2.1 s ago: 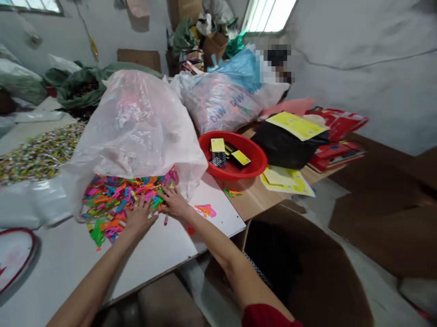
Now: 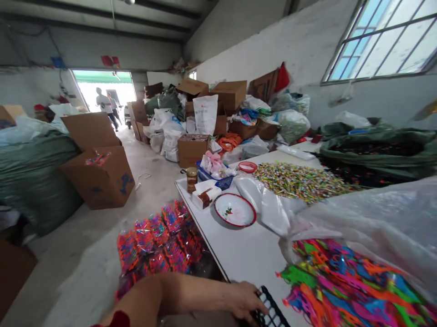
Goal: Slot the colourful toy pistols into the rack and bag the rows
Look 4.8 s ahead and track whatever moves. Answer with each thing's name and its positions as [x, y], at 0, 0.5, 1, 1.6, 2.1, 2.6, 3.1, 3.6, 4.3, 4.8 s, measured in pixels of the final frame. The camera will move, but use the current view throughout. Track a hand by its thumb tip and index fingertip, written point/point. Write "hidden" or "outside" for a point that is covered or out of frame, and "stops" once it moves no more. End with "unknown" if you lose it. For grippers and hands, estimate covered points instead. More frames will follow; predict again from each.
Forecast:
black plastic slotted rack: [270, 311] outside outside outside outside outside outside outside outside outside
green and pink toy pistol: hidden hidden outside outside outside outside [260, 306] [261, 296] [270, 301] [274, 302]
green and orange toy pistol: hidden hidden hidden hidden hidden outside outside outside outside [304, 320]
left hand: [285, 318]/[283, 316] [251, 326]/[262, 320] [249, 326]/[256, 322] outside outside outside/[269, 314] [249, 315]/[267, 310] [249, 317]/[260, 289] [273, 300]/[280, 289] [274, 301]/[286, 282]

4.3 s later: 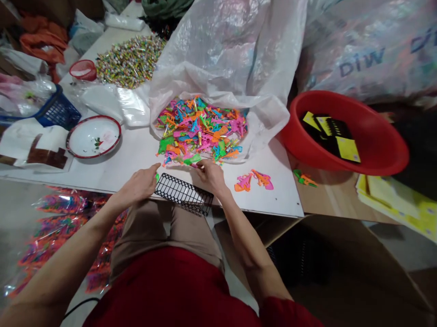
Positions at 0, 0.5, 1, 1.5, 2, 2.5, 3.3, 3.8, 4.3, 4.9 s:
black plastic slotted rack: [183, 193] [185, 190] [183, 193] [181, 185] [181, 184] [183, 182] [184, 180] [185, 182] stops
green and orange toy pistol: [190, 164] [175, 166] [160, 168] [153, 166] [153, 166] [153, 165] [153, 162] [154, 161] [152, 162] [152, 165]
pink and orange toy pistol: hidden hidden hidden [176, 146] [164, 181] [154, 172] [154, 175] [153, 175] [148, 175] [153, 175]

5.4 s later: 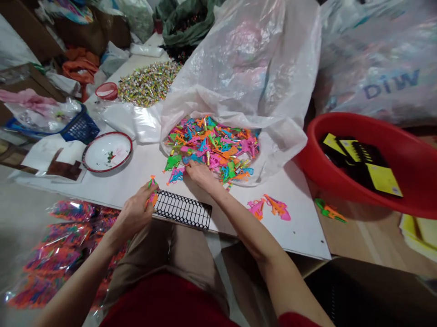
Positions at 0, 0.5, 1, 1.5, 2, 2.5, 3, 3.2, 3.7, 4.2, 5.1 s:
black plastic slotted rack: [181, 209] [176, 204] [179, 207] [181, 206] [178, 206] [174, 196] [176, 195] [175, 194] [176, 192] [178, 205] [180, 204]
bright green toy pistol: [173, 162] [165, 152] [162, 170] [160, 188] [154, 187] [151, 181] [150, 180] [150, 178] [151, 182] [152, 188] hidden
pink and blue toy pistol: [176, 175] [176, 175] [176, 175] [176, 175] [176, 175] [173, 162] [160, 200] [154, 195] [155, 194] [156, 199] hidden
blue toy pistol: hidden hidden hidden hidden hidden hidden hidden hidden hidden [218, 154] [159, 185]
left hand: [149, 202]/[156, 185] [146, 198]/[153, 181] [146, 197]/[154, 181] [146, 199]/[151, 181] [147, 198]/[158, 185] [146, 194]/[154, 181] [148, 193]/[153, 178] [151, 188]/[154, 178] [157, 190]/[156, 179] [154, 195]/[158, 184] [154, 199]/[161, 185]
right hand: [190, 169]/[188, 170] [173, 147]/[172, 147] unknown

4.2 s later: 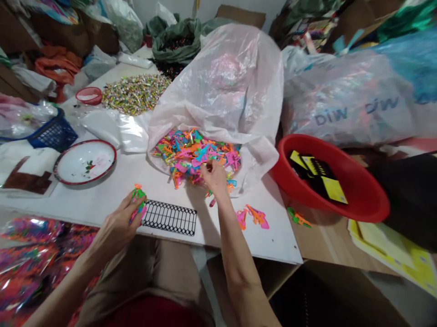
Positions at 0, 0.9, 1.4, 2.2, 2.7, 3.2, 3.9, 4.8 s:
black plastic slotted rack: [167, 217] [169, 216] [165, 214] [175, 214] [172, 214] [170, 213] stops
blue toy pistol: [207, 165] [147, 196] [148, 195] [150, 196] [149, 198] [148, 197] [148, 202] hidden
pink and green toy pistol: hidden hidden [174, 186] [168, 209] [152, 214] [157, 213] [152, 207] [147, 211]
green and blue toy pistol: hidden hidden hidden hidden hidden hidden [215, 184] [184, 188]
left hand: [141, 207]/[146, 195] [142, 213]/[150, 196] [142, 210]/[149, 193] [145, 210]/[149, 192] [144, 208]/[149, 192] [144, 208]/[150, 191] [138, 199]/[137, 183] [154, 183]/[149, 189]
right hand: [198, 168]/[198, 167] [154, 200]/[151, 199] [179, 200]/[171, 198] [153, 221]/[150, 217] [150, 221]/[148, 221] [153, 221]/[149, 220] [206, 203]/[198, 197] [201, 195]/[195, 192]

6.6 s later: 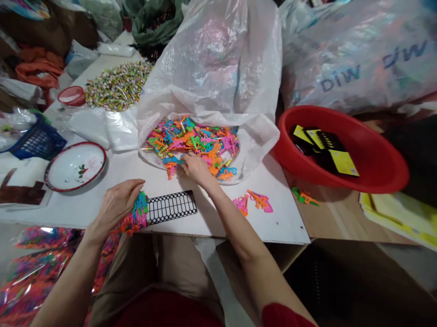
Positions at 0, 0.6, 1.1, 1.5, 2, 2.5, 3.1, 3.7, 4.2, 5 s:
blue and orange toy pistol: hidden [174, 158] [173, 207] [149, 212] [150, 212] [147, 211] [147, 211] [148, 211] hidden hidden
pink and orange toy pistol: hidden hidden hidden hidden hidden [173, 166] [171, 185] [171, 198] [150, 204] [149, 206]
left hand: [142, 186]/[145, 183] [148, 194]/[146, 180] [147, 192]/[146, 180] [146, 191]/[146, 180] [149, 191]/[148, 181] [149, 192]/[148, 184] [149, 193]/[149, 185] [149, 192]/[149, 183] [151, 196]/[148, 184] [151, 199]/[148, 185]
right hand: [181, 166]/[179, 165] [173, 151]/[170, 153] [159, 220]/[156, 217] [160, 222]/[154, 223] [155, 225]/[149, 209] [182, 158]/[177, 155] [186, 185]/[175, 180] [158, 200]/[156, 199] [153, 201]/[151, 200] [170, 181]/[167, 181]

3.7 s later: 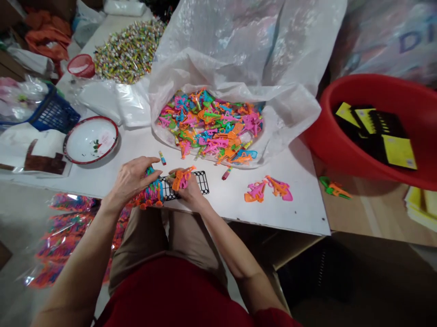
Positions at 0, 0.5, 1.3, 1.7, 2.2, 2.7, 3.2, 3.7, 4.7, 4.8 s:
black plastic slotted rack: [174, 187] [184, 183] [175, 190] [174, 191] [179, 187] [179, 183] [180, 183] [175, 187] [181, 191] [190, 187]
pink and orange toy pistol: [182, 178] [160, 182] [160, 183] [160, 186] [159, 184] [161, 184] [162, 186] [158, 184] hidden hidden
green and orange toy pistol: hidden hidden [178, 149] [179, 163] [176, 194] [165, 194] [166, 193] [163, 190] [170, 193] hidden
green and blue toy pistol: hidden hidden hidden hidden hidden hidden hidden [194, 144] [187, 182] [176, 183]
left hand: [160, 170]/[159, 161] [162, 174]/[159, 162] [162, 176]/[159, 163] [160, 176]/[158, 161] [160, 175]/[157, 160] [160, 173]/[158, 159] [161, 174]/[159, 161] [160, 175]/[158, 160] [174, 176]/[171, 162] [176, 182]/[172, 159]
right hand: [168, 179]/[166, 177] [163, 180]/[161, 179] [181, 160]/[177, 160] [187, 172]/[189, 171] [172, 200]/[170, 200] [174, 200]/[169, 202] [169, 205]/[165, 192] [196, 155]/[192, 155] [173, 181]/[170, 180] [174, 182]/[169, 181]

